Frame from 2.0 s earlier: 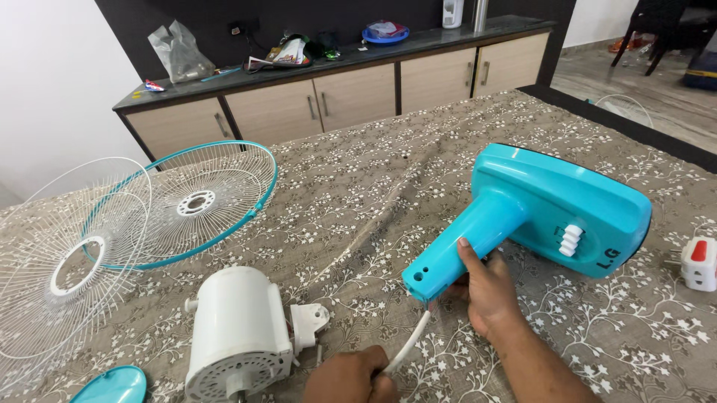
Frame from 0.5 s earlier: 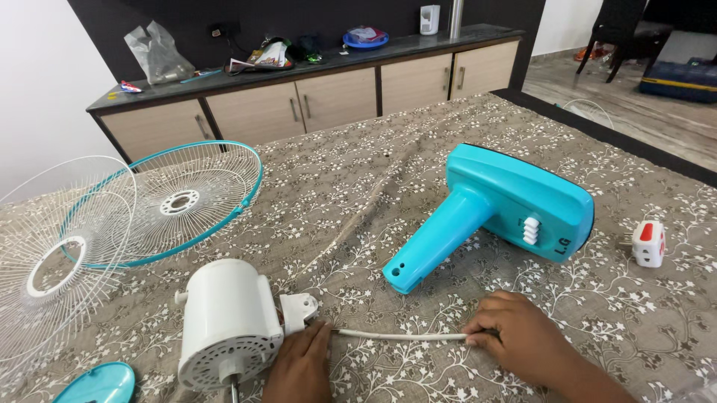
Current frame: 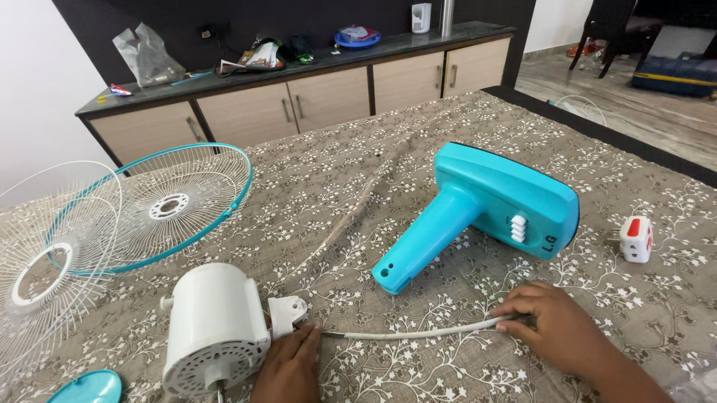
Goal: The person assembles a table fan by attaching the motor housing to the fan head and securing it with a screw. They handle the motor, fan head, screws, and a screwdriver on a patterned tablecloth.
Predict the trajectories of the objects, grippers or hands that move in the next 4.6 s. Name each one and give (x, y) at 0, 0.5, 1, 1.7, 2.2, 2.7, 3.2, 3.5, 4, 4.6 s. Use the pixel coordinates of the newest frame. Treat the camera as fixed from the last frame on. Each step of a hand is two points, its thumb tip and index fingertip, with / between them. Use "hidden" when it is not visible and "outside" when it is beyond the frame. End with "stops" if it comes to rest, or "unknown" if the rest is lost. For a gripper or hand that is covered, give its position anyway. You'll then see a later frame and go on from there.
turquoise fan base with neck: (478, 207) (478, 207) (478, 207) (477, 206) (479, 206) (478, 206) (472, 209) (466, 210) (463, 213) (456, 214)
white sleeved motor cable: (417, 334) (425, 327) (427, 348) (374, 311) (373, 309) (378, 310) (376, 311) (375, 313) (371, 310) (368, 319)
left hand: (311, 360)/(316, 322) (304, 359)/(318, 325) (328, 360)/(324, 325) (350, 342)/(352, 319) (353, 341)/(355, 320) (361, 334)/(361, 328) (365, 326)/(377, 335) (364, 325)/(376, 337) (377, 315)/(370, 321) (365, 334)/(354, 328)
right hand: (494, 329)/(492, 311) (506, 320)/(507, 309) (512, 323)/(508, 317) (429, 238)/(425, 246) (428, 239)/(422, 240) (427, 239)/(420, 240) (418, 250)/(413, 247) (415, 251)/(412, 249) (407, 256)/(402, 251) (404, 259)/(402, 254)

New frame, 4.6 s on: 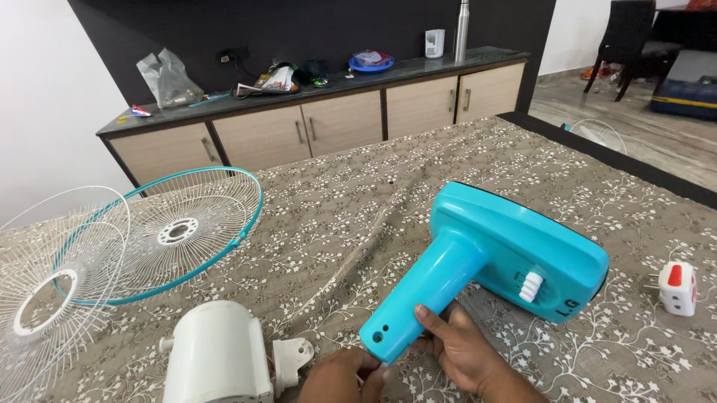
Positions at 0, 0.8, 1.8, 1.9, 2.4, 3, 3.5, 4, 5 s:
white sleeved motor cable: (382, 367) hidden (373, 358) (377, 359) (370, 358) (365, 362) (361, 364) (354, 363) (339, 370)
left hand: (379, 385)/(367, 376) (364, 364)/(359, 340) (357, 375)/(359, 355) (357, 375)/(360, 358) (355, 373)/(358, 355) (351, 382)/(359, 360) (329, 381)/(337, 363) (332, 381)/(340, 363) (326, 383)/(330, 364)
right hand: (424, 305)/(421, 296) (423, 302)/(425, 289) (415, 305)/(428, 298) (415, 306)/(440, 295) (376, 364)/(376, 341) (371, 364)/(367, 356) (377, 366)/(372, 354) (370, 367)/(368, 356) (352, 378)/(351, 365)

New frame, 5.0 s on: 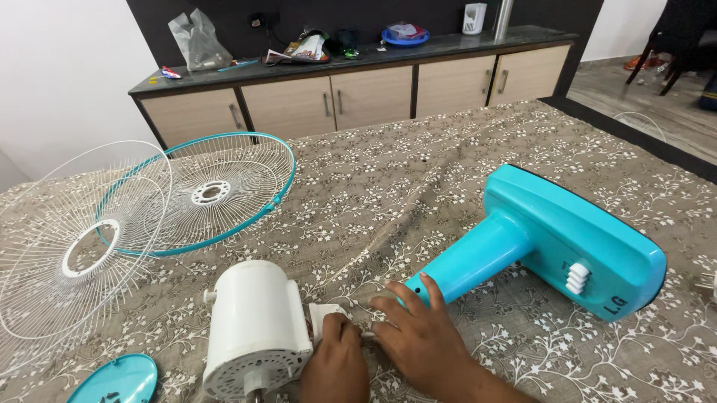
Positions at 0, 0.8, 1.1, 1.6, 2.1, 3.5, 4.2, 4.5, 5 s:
turquoise fan base with neck: (530, 244) (530, 244) (530, 244) (530, 244) (530, 244) (482, 260) (468, 258) (462, 254) (464, 253)
white sleeved motor cable: (369, 334) (367, 334) (361, 336) (360, 340) (355, 342) (356, 340) hidden hidden hidden
left hand: (352, 346)/(355, 329) (344, 351)/(343, 329) (343, 349)/(342, 330) (338, 354)/(334, 299) (336, 352)/(334, 308) (352, 331)/(348, 324) (265, 329)/(234, 285) (259, 330)/(230, 285) (257, 336)/(230, 286)
right hand: (380, 342)/(379, 330) (382, 337)/(383, 326) (372, 339)/(373, 328) (373, 342)/(378, 330) (374, 342)/(368, 334) (406, 285)/(408, 289) (385, 269)/(388, 273) (381, 262)/(386, 266) (381, 260)/(388, 262)

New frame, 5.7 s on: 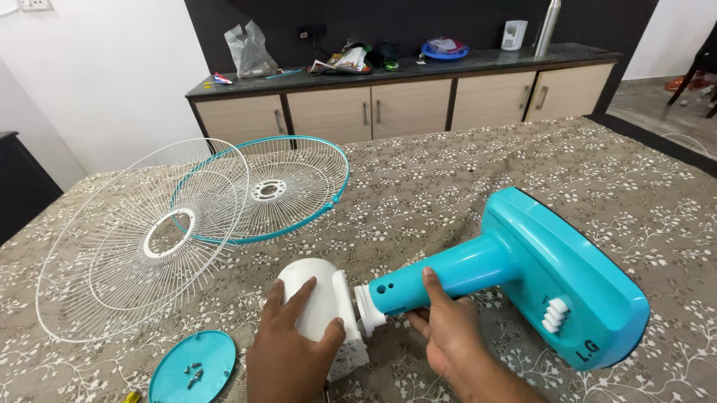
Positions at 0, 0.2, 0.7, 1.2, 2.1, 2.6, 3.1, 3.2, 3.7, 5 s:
long metal bolt: hidden hidden hidden outside hidden hidden hidden hidden (432, 338) hidden
left hand: (339, 326)/(309, 279) (342, 325)/(309, 277) (277, 336)/(256, 316) outside outside outside (422, 400)/(428, 397) (419, 394)/(426, 391) (399, 346)/(417, 339) (396, 323)/(402, 312)
right hand: (429, 274)/(427, 281) (432, 271)/(427, 282) (406, 336)/(410, 356) outside outside outside outside outside/(439, 394) (442, 340)/(437, 328) (388, 294)/(386, 286)

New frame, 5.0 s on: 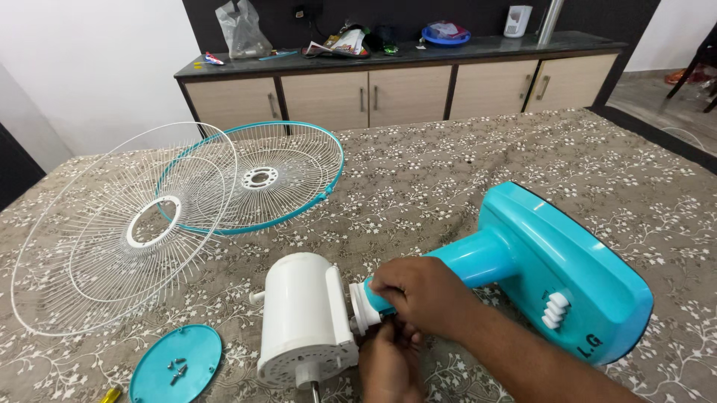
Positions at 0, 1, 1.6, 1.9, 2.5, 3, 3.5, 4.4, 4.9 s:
right hand: (380, 292)/(378, 283) (411, 320)/(384, 286) (415, 326)/(388, 288) (407, 327)/(384, 285) (401, 322)/(385, 289) (401, 321)/(386, 286) (404, 320)/(386, 289) (405, 317)/(388, 285) (412, 318)/(389, 281)

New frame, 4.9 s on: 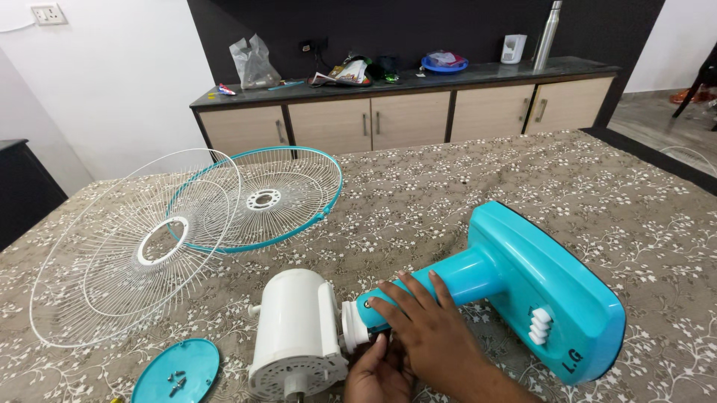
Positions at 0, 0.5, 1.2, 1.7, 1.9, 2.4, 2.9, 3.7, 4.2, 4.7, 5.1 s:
yellow-handled screwdriver: (118, 401) (118, 401) (118, 401) (118, 401) (118, 401) (118, 401) (118, 401) outside outside outside outside
left hand: (379, 338)/(386, 321) (378, 338)/(384, 321) (369, 335)/(382, 320) (375, 339)/(387, 332) (378, 340)/(384, 329) (395, 348)/(384, 327) outside/(197, 391) outside outside (390, 388)/(374, 355) (390, 355)/(394, 329)
right hand: (397, 333)/(375, 297) (398, 330)/(377, 294) (417, 328)/(410, 326) (402, 337)/(389, 332) (407, 340)/(393, 326) (407, 343)/(388, 318) (411, 342)/(392, 324) (418, 340)/(396, 327) (425, 331)/(394, 321) (422, 325)/(393, 317) (426, 324)/(392, 319)

